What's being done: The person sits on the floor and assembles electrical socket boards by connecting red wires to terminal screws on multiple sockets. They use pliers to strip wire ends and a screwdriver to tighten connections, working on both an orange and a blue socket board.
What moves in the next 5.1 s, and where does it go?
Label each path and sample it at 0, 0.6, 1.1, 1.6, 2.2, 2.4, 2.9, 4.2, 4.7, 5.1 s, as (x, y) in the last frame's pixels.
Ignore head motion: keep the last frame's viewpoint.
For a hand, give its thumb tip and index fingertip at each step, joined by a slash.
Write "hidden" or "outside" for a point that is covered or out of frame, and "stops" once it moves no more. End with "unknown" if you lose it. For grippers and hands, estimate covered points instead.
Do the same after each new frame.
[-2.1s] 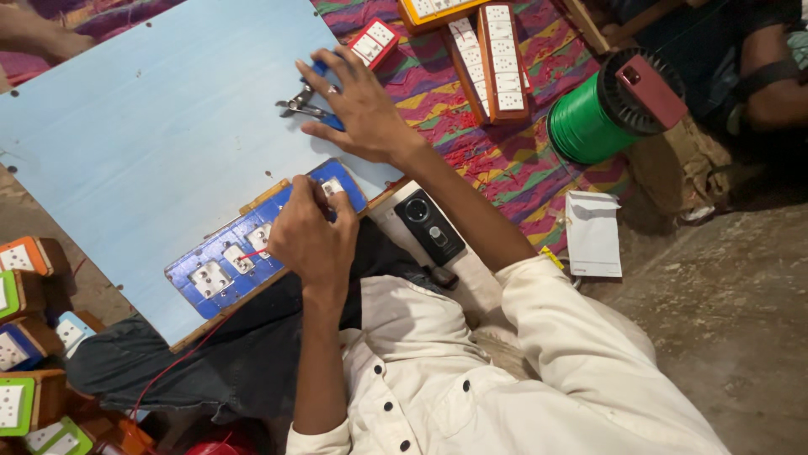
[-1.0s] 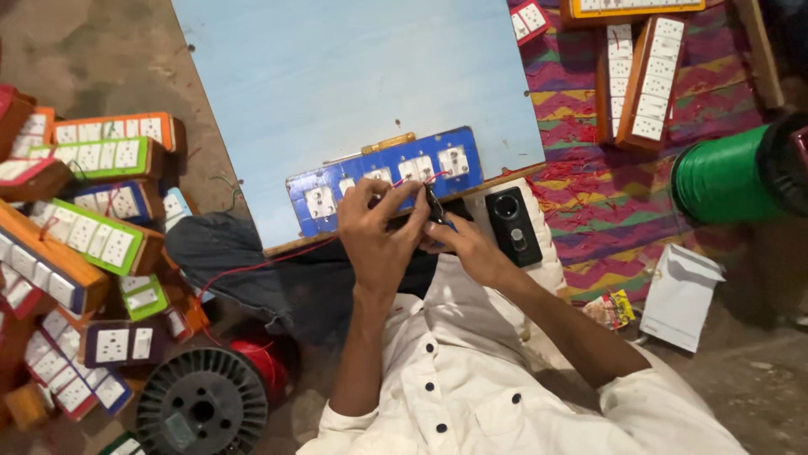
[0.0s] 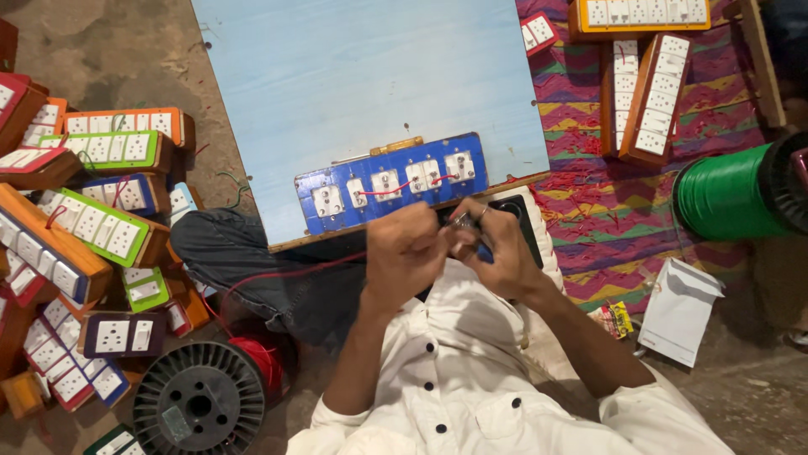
blue-handled wire stripper pliers: (473, 234) (484, 189) (485, 195) (504, 162) (362, 100) stops
yellow-handled screwdriver: (389, 148) (389, 148) (389, 148) (389, 148) (376, 153) (393, 148) (556, 105) (464, 203) (479, 149) (446, 178)
long red wire: (303, 270) (307, 256) (305, 260) (302, 259) (297, 259) (297, 260) (292, 260) (293, 259) (287, 258) (283, 260)
left hand: (448, 223)/(431, 230) (453, 175)/(455, 166) (459, 181)/(455, 171) (482, 181)/(451, 172) (437, 184)/(422, 177) (437, 184)/(425, 175) (441, 167)/(423, 175) (423, 184)/(425, 173) (431, 189)/(416, 185) (432, 184)/(416, 189)
right hand: (456, 237)/(464, 225) (479, 195)/(489, 144) (490, 199)/(497, 170) (498, 185)/(490, 174) (383, 143)/(380, 141) (396, 145)/(391, 140) (526, 112)/(521, 98) (447, 186)/(447, 177) (493, 137)/(508, 107) (467, 172)/(485, 150)

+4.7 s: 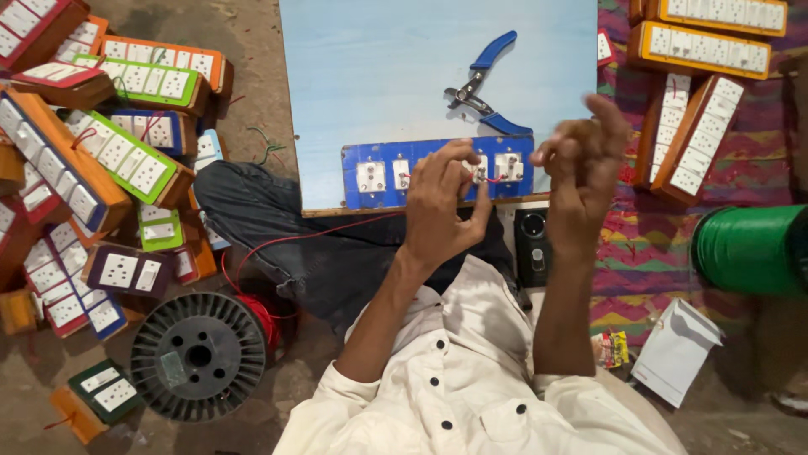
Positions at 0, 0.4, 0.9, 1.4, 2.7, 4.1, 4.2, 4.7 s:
yellow-handled screwdriver: (545, 155) (509, 180) (518, 185) (514, 184) (504, 173) (407, 339) (392, 343) (502, 223)
left hand: (484, 187)/(471, 181) (486, 182)/(470, 185) (485, 187)/(471, 186) (485, 187)/(475, 181) (473, 189)/(445, 185) (469, 181)/(454, 177) (469, 181)/(454, 177) (474, 187)/(458, 179)
right hand: (564, 146)/(583, 118) (532, 178)/(556, 158) (515, 185)/(533, 163) (507, 186)/(530, 164) (520, 170)/(543, 143) (421, 345)/(394, 337) (399, 361)/(383, 351) (473, 231)/(473, 213)

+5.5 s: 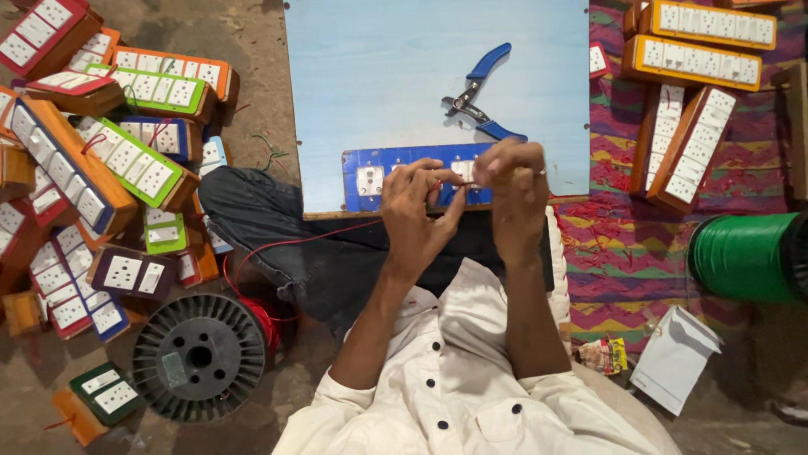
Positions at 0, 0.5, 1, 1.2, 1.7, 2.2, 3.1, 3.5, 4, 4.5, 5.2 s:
blue-handled wire stripper pliers: (476, 97) (476, 97) (476, 97) (476, 97) (476, 97) (476, 97) (476, 97) (476, 97) (476, 97) (476, 97) (560, 87)
yellow-handled screwdriver: (487, 179) (495, 183) (480, 184) (481, 181) (483, 180) (490, 196) (483, 188) (485, 193) (483, 198) (519, 141) (406, 147)
left hand: (462, 189)/(449, 181) (430, 198)/(439, 199) (449, 208)/(452, 187) (451, 210)/(455, 184) (456, 199)/(458, 180) (470, 187)/(460, 177) (466, 191)/(455, 176) (465, 190)/(456, 177) (464, 188)/(433, 170) (474, 187)/(437, 159) (461, 196)/(455, 181)
right hand: (529, 177)/(500, 174) (477, 191)/(484, 193) (496, 177)/(500, 180) (499, 175)/(500, 179) (502, 178)/(497, 172) (486, 184)/(496, 167) (481, 191)/(489, 169) (478, 188)/(489, 167) (484, 191)/(486, 166) (493, 145)/(526, 132) (536, 119)/(562, 60)

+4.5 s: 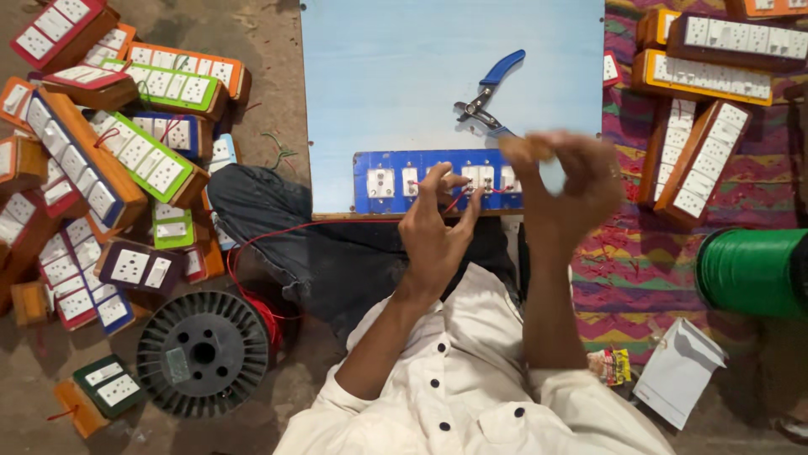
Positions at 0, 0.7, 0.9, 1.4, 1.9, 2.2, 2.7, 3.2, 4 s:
blue-handled wire stripper pliers: (489, 102) (567, 99) (623, 126) (434, 230) (446, 257) (457, 264) (484, 235) (506, 238) (497, 88)
yellow-handled screwdriver: (528, 148) (416, 151) stops
long red wire: (328, 221) (332, 224) (341, 262) (294, 245) (293, 253) (306, 256) (311, 256) (332, 260) (310, 252)
left hand: (480, 193)/(445, 163) (468, 201)/(462, 185) (471, 236)/(462, 223) (415, 209)/(408, 195) (421, 229)/(417, 218) (444, 253)/(418, 252) (448, 206)/(441, 199) (485, 223)/(459, 206) (426, 187)/(389, 208)
right hand: (501, 152)/(534, 140) (543, 129)/(570, 73) (627, 118)/(627, 105) (433, 243)/(417, 223) (435, 265)/(433, 230) (452, 266)/(447, 245) (479, 243)/(485, 203) (501, 247)/(504, 212) (473, 149)/(485, 114)

